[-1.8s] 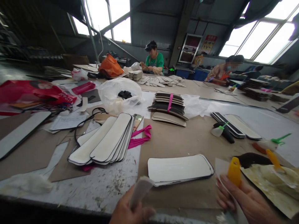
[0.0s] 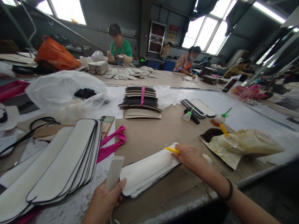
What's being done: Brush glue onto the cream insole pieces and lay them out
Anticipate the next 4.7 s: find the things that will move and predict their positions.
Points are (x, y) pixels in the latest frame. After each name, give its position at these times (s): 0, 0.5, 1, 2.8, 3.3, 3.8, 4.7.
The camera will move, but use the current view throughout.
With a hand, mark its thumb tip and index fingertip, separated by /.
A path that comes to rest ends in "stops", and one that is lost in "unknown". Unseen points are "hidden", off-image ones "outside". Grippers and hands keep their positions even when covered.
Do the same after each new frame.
yellow-handled glue brush: (175, 151) (175, 150) (190, 148) (211, 165) (210, 157) (201, 164) (169, 165)
bundle of thin white strips: (114, 174) (115, 174) (108, 176) hidden (105, 150) (113, 174) (117, 180)
cream insole piece with dark edge: (150, 168) (150, 168) (151, 170) hidden (144, 144) (146, 147) (146, 147)
thin white lining strip: (150, 170) (150, 172) (150, 172) hidden (143, 145) (146, 147) (146, 147)
left hand: (127, 178)/(121, 187) (128, 178)/(122, 189) (124, 180)/(116, 193) unknown
right hand: (174, 153)/(177, 153) (176, 151)/(178, 151) (182, 147)/(183, 153) (201, 159)/(201, 169) (200, 149)/(198, 161) (195, 154)/(182, 156) (159, 164)/(162, 165)

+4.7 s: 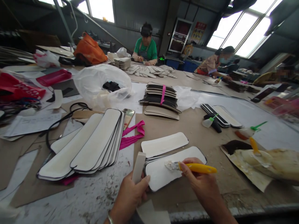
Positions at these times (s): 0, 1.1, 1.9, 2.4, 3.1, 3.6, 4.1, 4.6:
yellow-handled glue brush: (192, 167) (200, 195) (202, 182) (188, 190) (224, 197) (178, 177) (153, 163) (156, 167)
bundle of thin white strips: (139, 169) (136, 171) (139, 178) (157, 184) (143, 178) (136, 175) (134, 168) (137, 163)
thin white lining strip: hidden hidden hidden hidden (203, 198) (174, 189) (175, 177) (179, 182)
left hand: (150, 175)/(146, 181) (150, 177)/(145, 187) (147, 181)/(149, 191) (174, 194)/(170, 199) unknown
right hand: (181, 164)/(183, 166) (192, 183)/(188, 179) (191, 177)/(182, 183) (172, 185)/(173, 197) (206, 183)/(204, 181) (171, 181)/(178, 190) (155, 168)/(158, 171) (162, 169)/(165, 170)

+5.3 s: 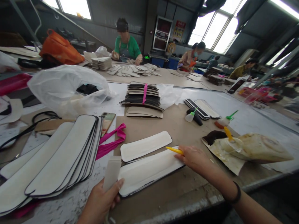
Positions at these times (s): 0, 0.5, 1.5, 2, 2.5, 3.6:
yellow-handled glue brush: (177, 151) (175, 152) (185, 153) (189, 153) (198, 158) (197, 158)
bundle of thin white strips: (112, 174) (113, 173) (110, 178) (108, 181) (101, 180) (97, 169)
cream insole piece with dark edge: (151, 170) (151, 170) (151, 170) (150, 173) (153, 170) (138, 147)
thin white lining strip: (151, 172) (151, 171) (151, 174) (151, 173) (154, 171) (138, 148)
left hand: (121, 178)/(119, 187) (123, 178)/(119, 188) (121, 182)/(118, 184) (120, 182)/(115, 180) (113, 183)/(111, 184) (113, 165)/(110, 172)
right hand: (176, 154)/(179, 154) (177, 155)/(180, 156) (183, 155)/(184, 159) (183, 155)/(180, 156) (184, 155)/(183, 158) (190, 142)/(182, 148)

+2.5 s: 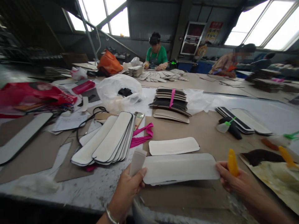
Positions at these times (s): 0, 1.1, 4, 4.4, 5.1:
yellow-handled glue brush: (233, 171) (232, 169) outside outside (185, 172)
bundle of thin white strips: (137, 163) (134, 154) hidden hidden (143, 167)
cream insole piece with dark edge: (180, 168) (164, 144) stops
thin white lining strip: (180, 170) (164, 145) stops
left hand: (147, 168)/(143, 169) (146, 154)/(142, 160) unknown
right hand: (214, 164)/(213, 168) (224, 150)/(213, 156) outside outside (174, 169)/(174, 170)

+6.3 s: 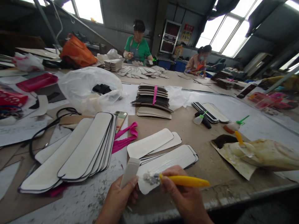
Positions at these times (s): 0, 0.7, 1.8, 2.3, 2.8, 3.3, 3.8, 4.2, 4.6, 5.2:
yellow-handled glue brush: (177, 180) (208, 166) (176, 181) (185, 191) (208, 178) (144, 163) (142, 164) (190, 157) (184, 153) (182, 152)
bundle of thin white strips: (130, 174) (126, 171) (138, 187) (149, 192) (120, 184) (124, 176) (125, 170) (126, 170) stops
thin white lining strip: hidden hidden (156, 181) (172, 181) (189, 191) (167, 179) (165, 177) (163, 171) stops
left hand: (139, 176)/(137, 187) (135, 173)/(132, 186) (158, 192)/(156, 187) (170, 201)/(165, 189) (132, 179)/(131, 184) (135, 177)/(132, 189) (139, 173)/(133, 186) (139, 172)/(134, 180) (138, 175)/(131, 185) (140, 173)/(129, 189)
right hand: (167, 177)/(164, 176) (197, 162)/(194, 157) (163, 181)/(162, 190) (170, 188)/(166, 191) (190, 184)/(193, 191) (147, 170)/(151, 172) (144, 170)/(147, 169) (187, 161)/(188, 164) (187, 156)/(188, 157) (184, 157)/(185, 156)

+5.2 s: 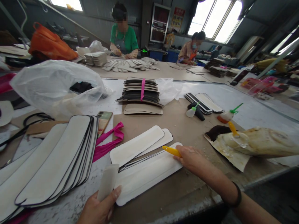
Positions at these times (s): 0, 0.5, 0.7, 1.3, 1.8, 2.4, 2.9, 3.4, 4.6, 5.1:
yellow-handled glue brush: (173, 151) (189, 147) (190, 150) (196, 160) (193, 164) (186, 156) (186, 152) (187, 156) hidden hidden
bundle of thin white strips: (108, 182) (108, 182) (107, 183) (91, 198) (86, 194) (84, 183) (77, 186) (81, 187) (88, 158) hidden
cream insole piece with dark edge: (149, 174) (149, 174) (149, 174) (145, 186) (140, 184) (133, 171) (132, 175) (133, 178) (132, 149) hidden
thin white lining strip: (149, 177) (152, 178) (152, 178) (152, 180) (148, 179) (143, 170) (143, 172) (142, 173) (144, 146) hidden
left hand: (123, 184)/(110, 204) (123, 185)/(112, 203) (123, 186)/(110, 207) (106, 198)/(99, 215) (100, 195)/(98, 206) (99, 182)/(94, 198) (91, 183)/(93, 197) (97, 184)/(102, 178) (96, 159)/(99, 174) (88, 141)/(99, 148)
right hand: (175, 156)/(177, 155) (188, 150)/(189, 153) (188, 151)/(189, 156) (180, 161)/(183, 163) (176, 159)/(180, 165) (171, 152)/(175, 160) (169, 156)/(174, 159) (169, 159)/(173, 161) unknown

